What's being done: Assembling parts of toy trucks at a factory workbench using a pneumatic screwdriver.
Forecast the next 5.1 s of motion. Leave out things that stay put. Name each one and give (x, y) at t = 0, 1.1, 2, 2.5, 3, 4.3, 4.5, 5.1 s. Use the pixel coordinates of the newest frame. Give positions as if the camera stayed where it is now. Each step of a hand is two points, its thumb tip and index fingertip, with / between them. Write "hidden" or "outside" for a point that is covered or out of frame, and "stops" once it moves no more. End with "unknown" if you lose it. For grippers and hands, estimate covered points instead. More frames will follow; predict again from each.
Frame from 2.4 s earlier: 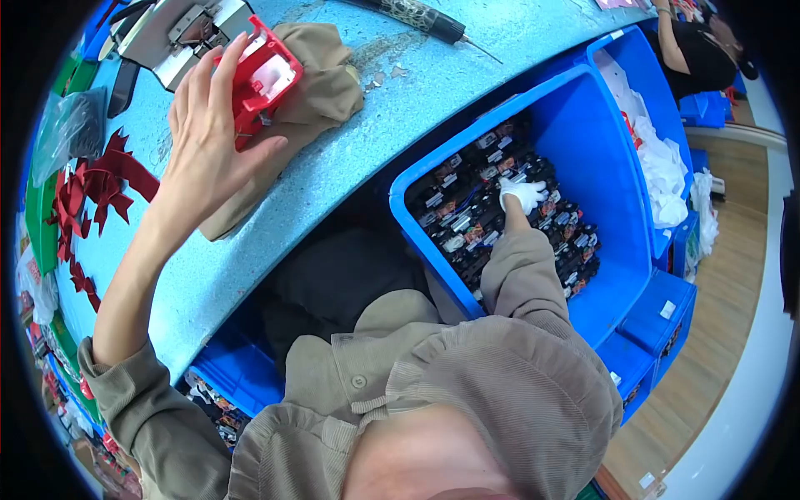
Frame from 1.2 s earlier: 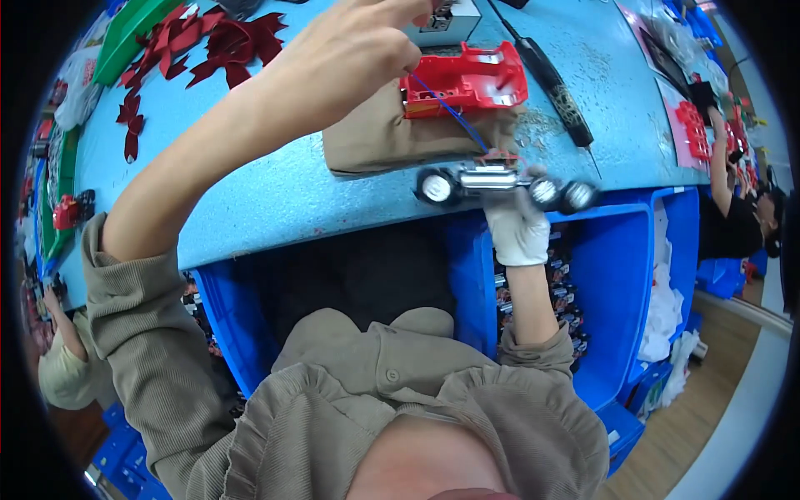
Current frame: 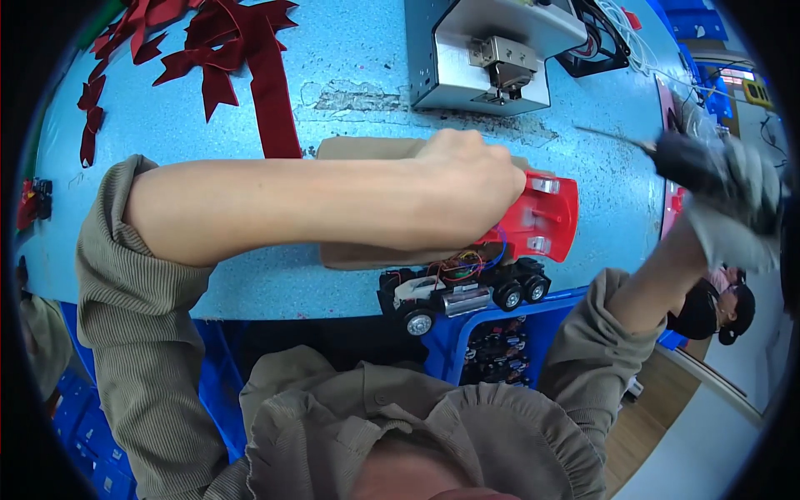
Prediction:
red toy truck cab shell: (535, 217) (536, 215) (484, 212) (506, 221) (503, 216) (462, 219) (502, 227) (478, 251)
black powered screwdriver: (719, 177) (635, 293) (629, 328) (705, 48) (710, 204) (636, 245) (743, 345) (567, 225)
left hand: (464, 216)/(471, 194) (479, 208)/(483, 186) (457, 246)/(484, 172) (445, 236)/(458, 169) (446, 231)/(459, 165) (451, 227)/(462, 157) stops

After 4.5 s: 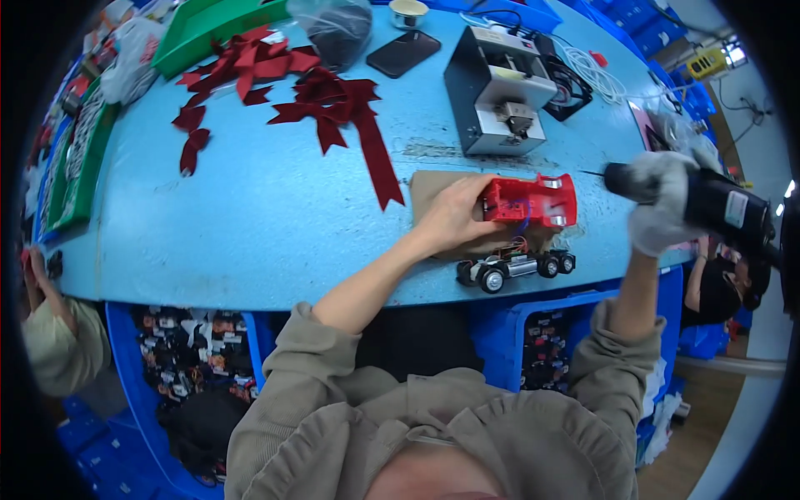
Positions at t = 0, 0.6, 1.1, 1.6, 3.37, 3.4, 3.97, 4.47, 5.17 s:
red toy truck cab shell: (529, 201) (520, 215) (460, 204) (217, 217) (96, 179) stops
black wheeled truck chassis: (515, 266) (515, 266) (464, 307) (271, 256) (116, 189) stops
black powered screwdriver: (688, 196) (575, 231) (579, 217) stops
red toy truck cab shell: hidden hidden hidden hidden hidden hidden (660, 232) (660, 232) (634, 215)
left hand: (499, 224)/(496, 179) (498, 226)/(496, 180) (439, 239)/(470, 186) (247, 266)/(244, 253) (362, 363)/(355, 372) (360, 362)/(354, 371) (370, 168)/(366, 155) (390, 259)/(393, 250) (398, 263)/(401, 255)
right hand: (668, 163)/(695, 145) (576, 219)/(594, 200) (515, 308)/(524, 307) (291, 306)/(268, 308) (451, 336)/(454, 329) (453, 332)/(456, 325) (451, 334)/(451, 329) (631, 228)/(635, 222) (652, 231)/(660, 226)

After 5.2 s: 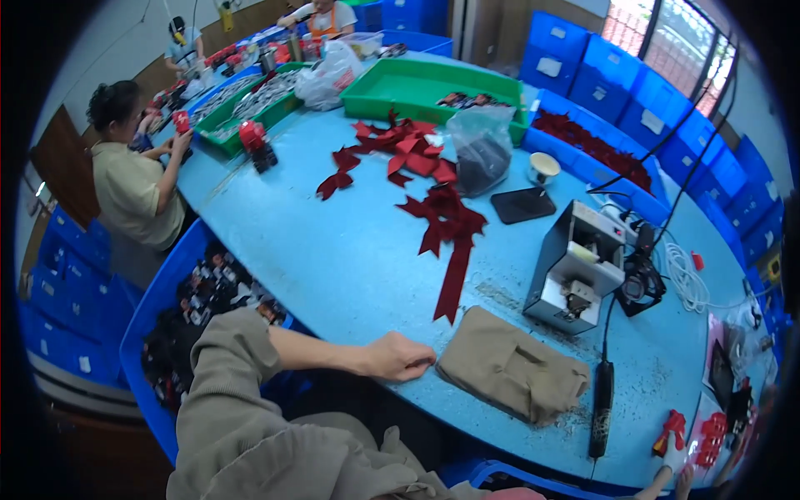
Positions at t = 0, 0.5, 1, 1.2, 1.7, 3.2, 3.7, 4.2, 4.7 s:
black powered screwdriver: (601, 407) (601, 407) (601, 407) (601, 407) (601, 407) (601, 407) (601, 407) (601, 407) (640, 427)
red toy truck cab shell: (672, 431) (562, 390) (545, 355) (552, 369) (549, 373) (549, 373) (549, 373) (549, 373) (562, 386)
black wheeled truck chassis: hidden hidden hidden hidden outside (500, 498) (493, 439) (491, 422) (491, 422)
left hand: (423, 368)/(429, 363) (534, 437)/(564, 373) (519, 365)/(553, 330) (514, 367)/(554, 337) (503, 396)/(545, 371) (400, 430)/(404, 427) (446, 329)/(454, 329) (514, 332)/(522, 330) (531, 372)/(539, 363)
right hand: (682, 452)/(691, 447) (558, 428)/(592, 391) outside (532, 485)/(530, 489) outside outside (520, 450)/(535, 438) (591, 429)/(611, 419) (642, 406)/(650, 400)

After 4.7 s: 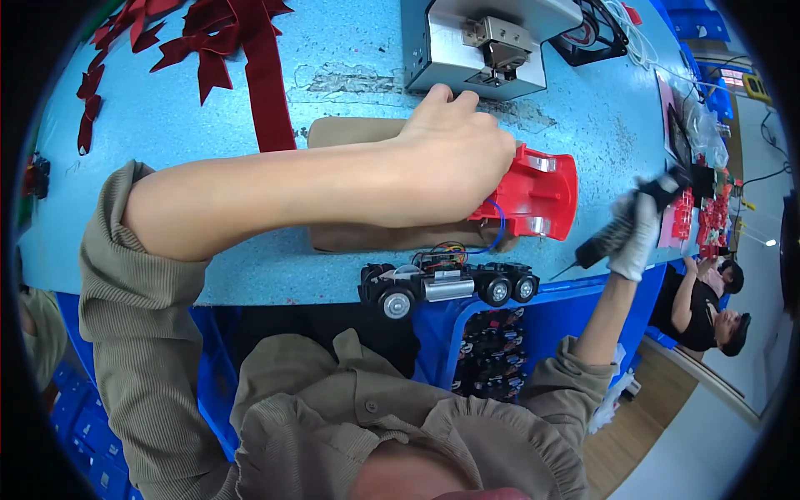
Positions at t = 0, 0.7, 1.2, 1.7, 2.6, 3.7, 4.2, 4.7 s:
black powered screwdriver: (631, 219) (704, 146) (650, 43) (690, 309) (622, 272) (662, 204) (661, 196) (641, 196)
red toy truck cab shell: (531, 194) (533, 194) (545, 195) (532, 198) (488, 182) (485, 190) (484, 191) (477, 215)
left hand: (472, 181)/(478, 160) (450, 205)/(462, 179) (466, 190)/(477, 170) (479, 185)/(481, 164) (456, 217)/(496, 148) (447, 211)/(469, 134) (453, 213)/(474, 139) (474, 228)/(495, 155)

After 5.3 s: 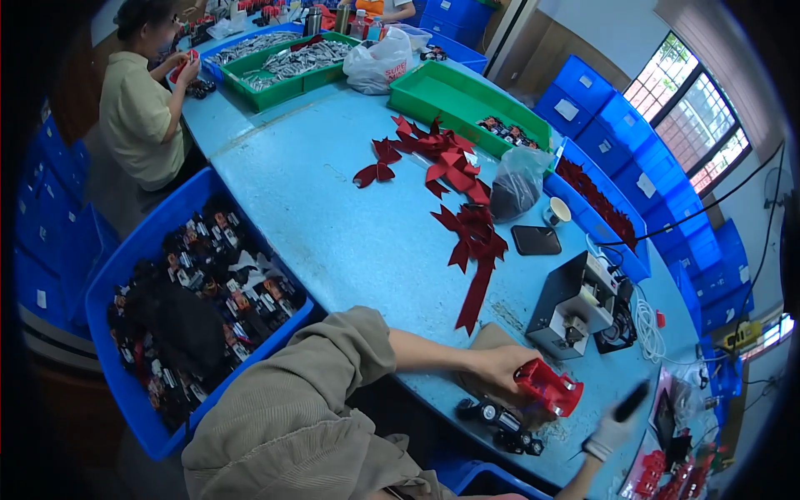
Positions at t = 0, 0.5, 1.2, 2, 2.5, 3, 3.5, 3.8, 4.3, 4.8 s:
black powered screwdriver: (621, 415) (570, 426) stops
red toy truck cab shell: (548, 387) (547, 392) (346, 261) (311, 145) (293, 117) stops
black wheeled truck chassis: (500, 425) (500, 425) (376, 297) (329, 189) (302, 143) stops
black wheeled truck chassis: hidden hidden hidden hidden hidden hidden hidden hidden outside (543, 447)
left hand: (524, 397)/(543, 369) (524, 396)/(544, 366) (357, 309)/(368, 295) (320, 184)/(350, 176) (400, 306)/(422, 315) (398, 319)/(424, 330) (404, 321)/(424, 327) (400, 323)/(419, 325) (480, 414)/(512, 411) (535, 396)/(543, 391)
right hand: (617, 406)/(628, 403) (537, 447)/(554, 436) (365, 348)/(359, 329) (404, 405)/(400, 387) (473, 498)/(478, 499) (459, 461)/(467, 487) (443, 480)/(448, 477) outside/(453, 499) outside (504, 451)/(545, 438)

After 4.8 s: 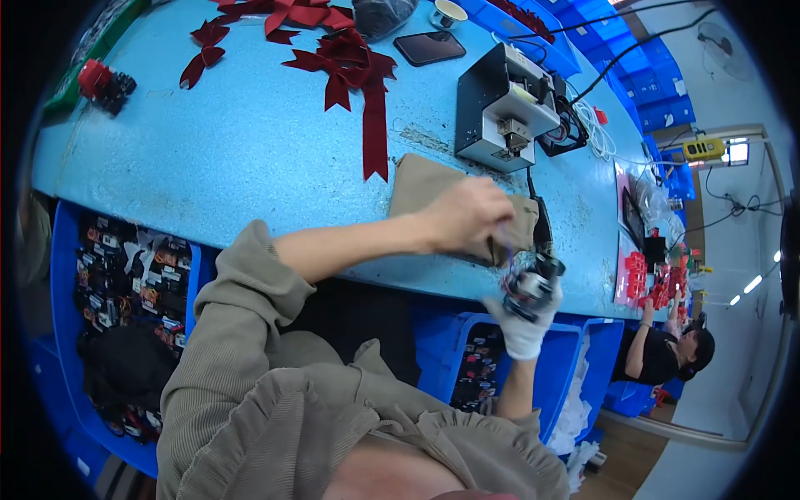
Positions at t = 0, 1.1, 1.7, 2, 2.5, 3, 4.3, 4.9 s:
black wheeled truck chassis: (531, 285) (469, 269) (462, 275) (458, 278) (453, 282) (451, 283) (462, 277) (464, 266)
left hand: (499, 227)/(507, 219) (461, 149)/(463, 100) (423, 123)/(422, 112) (418, 125)/(419, 116) (464, 170)/(473, 168) (451, 170)/(469, 173) (442, 169)/(446, 169) (571, 95)/(575, 98)
right hand: (490, 302)/(531, 274) (410, 280)/(445, 261) (393, 291)/(434, 272) (391, 293)/(431, 272) (390, 294)/(426, 272) (389, 296)/(423, 273) (393, 292)/(434, 271) (393, 286)/(435, 264)

